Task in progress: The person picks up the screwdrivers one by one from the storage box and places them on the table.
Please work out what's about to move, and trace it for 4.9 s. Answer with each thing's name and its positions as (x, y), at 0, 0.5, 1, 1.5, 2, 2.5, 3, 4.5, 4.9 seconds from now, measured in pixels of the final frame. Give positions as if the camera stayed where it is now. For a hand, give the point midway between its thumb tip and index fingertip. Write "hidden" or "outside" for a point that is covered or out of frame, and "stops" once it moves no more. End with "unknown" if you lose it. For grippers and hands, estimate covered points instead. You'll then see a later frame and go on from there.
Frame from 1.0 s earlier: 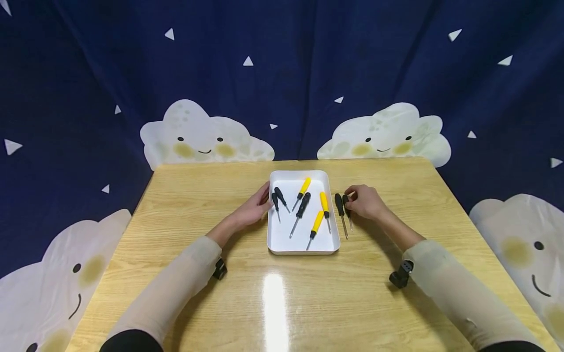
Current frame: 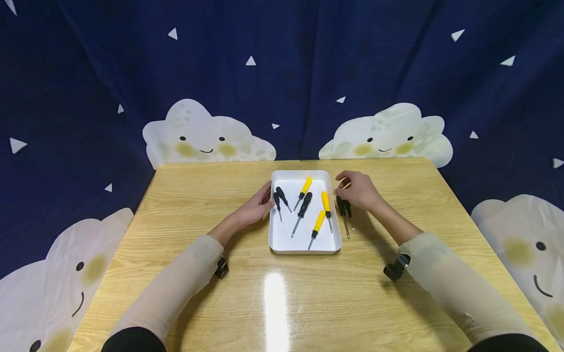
right hand: (338, 186) (318, 184) (303, 182) (294, 184) (289, 188) (283, 192) (284, 196) (286, 194) (289, 194)

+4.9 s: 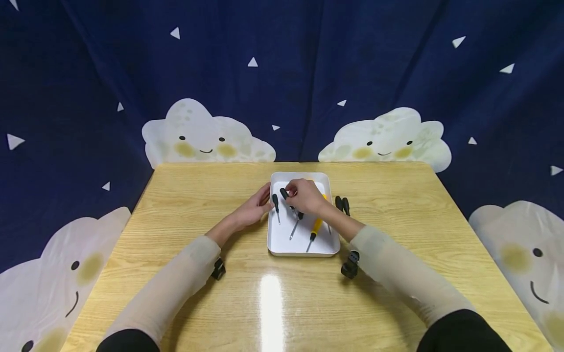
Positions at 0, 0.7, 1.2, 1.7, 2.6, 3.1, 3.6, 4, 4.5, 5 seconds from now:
small black screwdriver: (287, 198) (298, 197) (306, 198) (315, 197) (327, 196) (333, 195) (340, 196) (347, 199) (355, 207) (355, 208)
right hand: (289, 196) (300, 194) (308, 196) (316, 195) (328, 193) (335, 191) (341, 193) (349, 195) (356, 201) (358, 206)

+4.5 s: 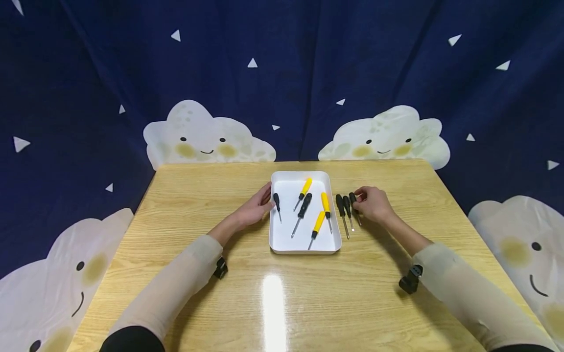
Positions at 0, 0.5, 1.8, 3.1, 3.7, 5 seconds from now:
right hand: (356, 199) (358, 204) (354, 194) (310, 187) (296, 191) (279, 194)

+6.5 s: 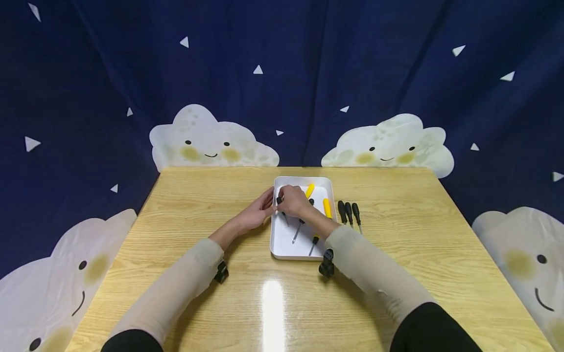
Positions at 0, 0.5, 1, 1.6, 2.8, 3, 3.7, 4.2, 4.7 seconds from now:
small black screwdriver: (281, 206) (283, 205) (291, 204) (306, 204) (341, 200) (345, 200) (364, 201) (367, 209) (365, 211)
right hand: (280, 204) (283, 201) (291, 200) (305, 200) (340, 197) (346, 197) (365, 196) (367, 204) (366, 207)

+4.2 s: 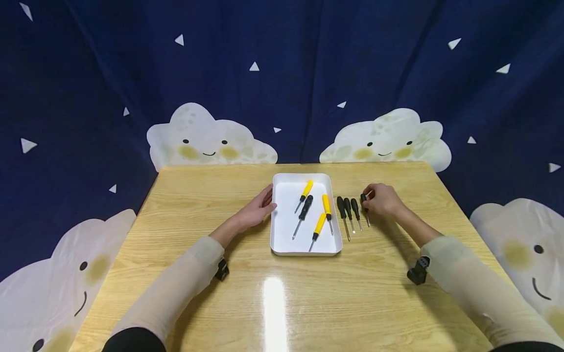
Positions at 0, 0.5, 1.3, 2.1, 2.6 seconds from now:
small black screwdriver: (365, 204) (363, 207) (362, 208) (364, 216) hidden
right hand: (366, 199) (364, 203) (364, 200) (340, 191) unknown

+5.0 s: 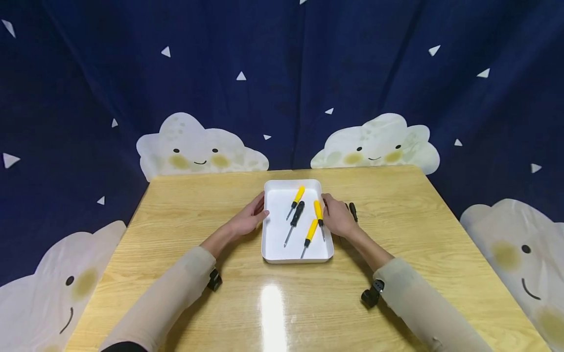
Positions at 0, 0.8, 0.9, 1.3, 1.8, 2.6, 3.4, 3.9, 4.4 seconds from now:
left hand: (269, 201) (270, 201) (270, 201) (269, 200) (268, 197) (289, 184) (296, 196) stops

